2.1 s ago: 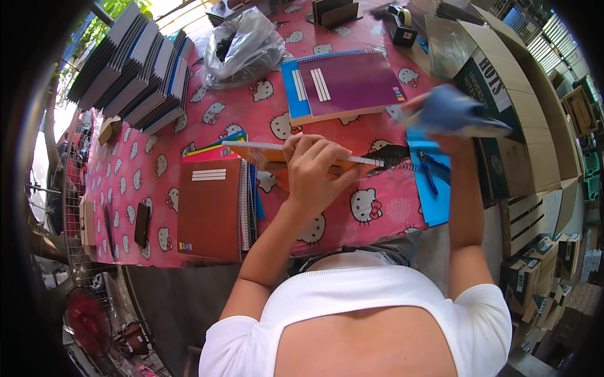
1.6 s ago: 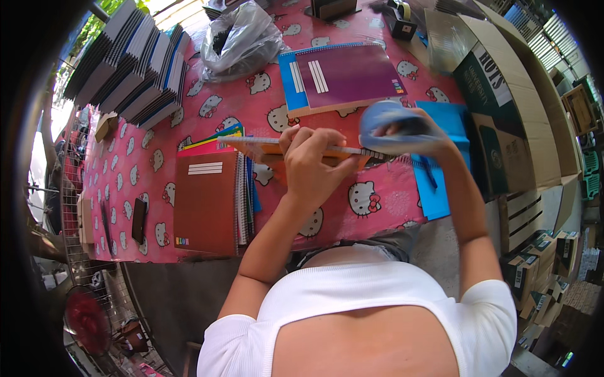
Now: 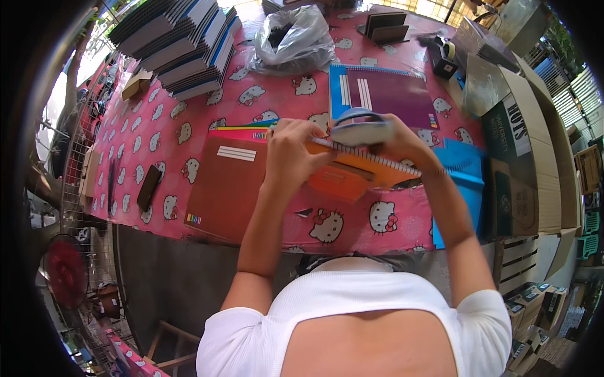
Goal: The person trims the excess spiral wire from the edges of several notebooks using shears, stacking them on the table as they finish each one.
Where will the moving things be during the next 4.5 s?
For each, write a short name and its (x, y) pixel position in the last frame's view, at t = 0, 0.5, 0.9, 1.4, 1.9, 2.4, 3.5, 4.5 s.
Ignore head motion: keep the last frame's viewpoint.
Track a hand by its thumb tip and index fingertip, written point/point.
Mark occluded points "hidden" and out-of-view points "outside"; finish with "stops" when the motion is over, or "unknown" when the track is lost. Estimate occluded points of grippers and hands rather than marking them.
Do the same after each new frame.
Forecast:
orange spiral notebook: (354, 164) (348, 157) (349, 158) (353, 160) (314, 132) (318, 160) (230, 172) (230, 172)
purple spiral notebook: (392, 97) (392, 97) (392, 97) (392, 97) (392, 97) (392, 97) (393, 100) (363, 164)
blue slipper: (361, 128) (332, 113) (314, 110) (453, 124) (456, 149) stops
blue-handled cutting pliers: (448, 197) (448, 197) (448, 197) (448, 197) (445, 193) (382, 223) (468, 191) (468, 191)
left hand: (334, 155)/(319, 139) (313, 143)/(293, 120) (291, 135)/(274, 118) (295, 127)/(287, 119) (339, 207)/(338, 201) (350, 209)/(348, 200) (230, 163)/(209, 151) (305, 142)/(304, 128)
right hand: (368, 151)/(359, 125) (353, 134)/(338, 112) (334, 135)/(318, 112) (449, 141)/(462, 135) (438, 204)/(450, 193) (380, 236)/(386, 210) (439, 116)/(447, 113) (401, 179)/(411, 166)

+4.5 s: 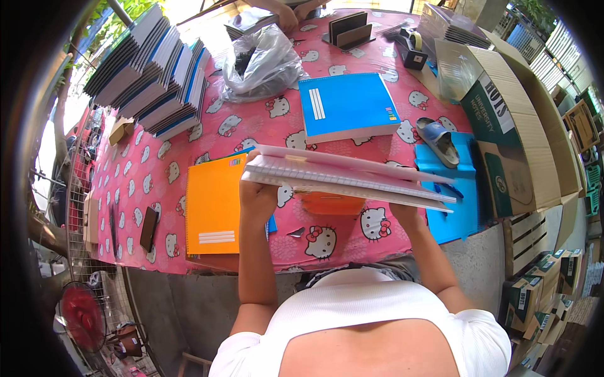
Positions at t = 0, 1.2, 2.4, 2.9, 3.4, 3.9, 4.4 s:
purple spiral notebook: (344, 176) (304, 172) (304, 189) (307, 195) (305, 188) (302, 179) (303, 178)
left hand: (281, 168)/(277, 155) (383, 183)/(379, 175) (369, 215)/(373, 207) (367, 226)/(372, 216) (371, 218)/(374, 209) (377, 194)/(373, 182) (376, 191)/(374, 180)
right hand: (386, 183)/(393, 169) (476, 160)/(479, 157) (408, 211)/(401, 195) (395, 225)/(390, 214) (396, 224)/(393, 213) (399, 194)/(402, 183) (396, 187)/(397, 180)

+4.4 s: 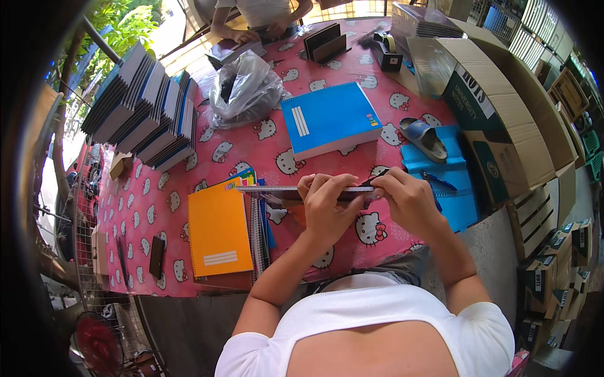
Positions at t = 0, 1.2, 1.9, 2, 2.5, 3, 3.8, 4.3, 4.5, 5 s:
purple spiral notebook: (293, 193) (287, 195) (324, 190) (327, 193) (329, 193) (326, 190) (327, 192) (322, 190) stops
blue slipper: (424, 139) (387, 172) (350, 164) (380, 145) (338, 155) (292, 160) (364, 114) (429, 137) stops
left hand: (362, 196)/(357, 186) (358, 202)/(343, 195) (327, 195)/(310, 185) (322, 194)/(304, 185) (300, 191)/(281, 180) (282, 189)/(255, 176) (255, 189)/(246, 176) (255, 184)/(248, 177) (253, 186)/(246, 178) (252, 178)/(243, 172)
right hand: (380, 189)/(379, 182) (389, 177)/(383, 156) (370, 182)/(353, 152) (370, 179)/(352, 151) (340, 173)/(321, 141) (315, 171)/(295, 152) (380, 135)/(377, 115) (424, 176)/(418, 148) (405, 180)/(404, 161) (432, 174)/(446, 162)

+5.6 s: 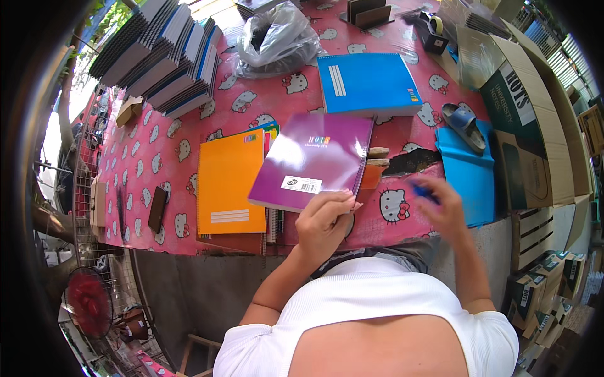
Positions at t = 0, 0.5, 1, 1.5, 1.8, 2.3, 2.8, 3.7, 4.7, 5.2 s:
orange spiral notebook: (231, 183) (231, 183) (231, 183) (231, 183) (231, 183) (231, 183) (225, 135) (264, 147) hidden hidden
purple spiral notebook: (316, 158) (317, 160) (262, 122) (199, 196) (251, 182) (242, 184) (262, 178) (296, 201) (309, 244) (299, 245)
blue-handled cutting pliers: (424, 192) (367, 222) (459, 167) (459, 178) stops
orange wooden notebook holder: (375, 168) (375, 168) (375, 168) (349, 171) (380, 147) stops
stack of multicolored spiral notebooks: (255, 203) (255, 203) (255, 203) (255, 203) (255, 203) (255, 203) (207, 202) (225, 199) (288, 240) (272, 242)
left hand: (354, 207)/(351, 203) (344, 208)/(346, 201) (182, 136)/(170, 137) (205, 111)/(185, 77) (249, 171)/(223, 153) (190, 185)/(189, 191) (220, 172)/(230, 177) (237, 212)/(226, 166) (274, 230)/(286, 195) (271, 228)/(247, 137)
right hand: (419, 201)/(423, 178) (376, 231)/(372, 217) (449, 169)/(463, 158) (365, 170)/(362, 143) (392, 146)/(394, 124) (311, 207)/(316, 176) (269, 176)/(284, 174) (317, 216)/(331, 188) (329, 275)/(380, 258) (324, 288)/(405, 251)

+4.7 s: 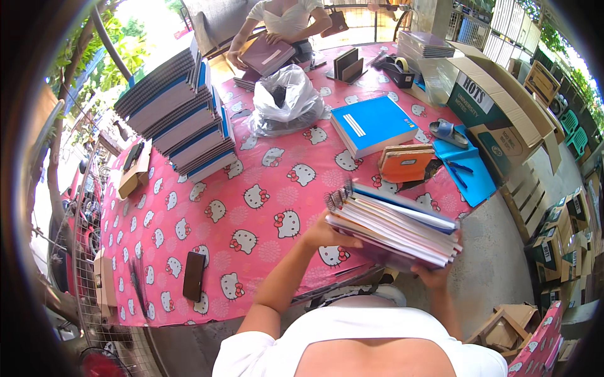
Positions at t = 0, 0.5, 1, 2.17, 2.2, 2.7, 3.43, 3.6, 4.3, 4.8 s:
purple spiral notebook: (382, 253) (385, 247) (389, 246) (394, 246) (395, 246) (397, 248) (396, 243) (395, 246) (392, 243) (395, 233)
stack of multicolored spiral notebooks: (394, 226) (395, 222) (396, 221) (397, 216) (399, 216) (398, 219) (398, 214) (398, 214) (395, 221) (398, 213)
left hand: (358, 244)/(361, 211) (363, 237)/(330, 164) (359, 236)/(355, 183) (369, 232)/(356, 177) (369, 231)/(356, 178) (367, 233)/(358, 183) (364, 234)/(357, 185) (362, 236)/(349, 178) (365, 243)/(360, 198) (366, 244)/(353, 203)
right hand: (409, 269)/(442, 234) (423, 264)/(458, 215) (414, 259)/(448, 226) (470, 269)/(488, 175) (475, 267)/(496, 168) (467, 272)/(456, 184) (444, 271)/(472, 195) (433, 276)/(465, 201) (405, 258)/(423, 230) (394, 257)/(402, 241)

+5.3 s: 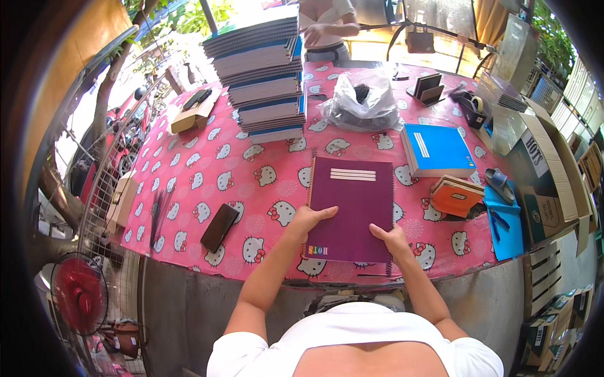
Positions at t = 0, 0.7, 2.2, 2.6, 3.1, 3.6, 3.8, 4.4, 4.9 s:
purple spiral notebook: (350, 208) (333, 216) (338, 218) stops
blue-handled cutting pliers: (497, 222) (504, 218) (408, 255) (403, 257) (404, 256) (401, 258) (398, 258) stops
stack of multicolored spiral notebooks: (350, 211) (333, 218) (339, 221) stops
left hand: (337, 209)/(334, 208) (321, 213)/(308, 212) (376, 264)/(367, 264) (369, 264)/(364, 266) (369, 263)/(352, 263) (370, 263)/(361, 264) (368, 264)/(359, 264) (369, 262)/(352, 263) (368, 263)/(354, 264)
right hand: (371, 226)/(376, 221) (471, 220)/(481, 212) (386, 259)/(384, 241) (383, 260)/(389, 241) (383, 258)/(388, 236) (382, 259)/(388, 239) (382, 261)/(390, 245) (381, 261)/(388, 245) (382, 261)/(386, 240)

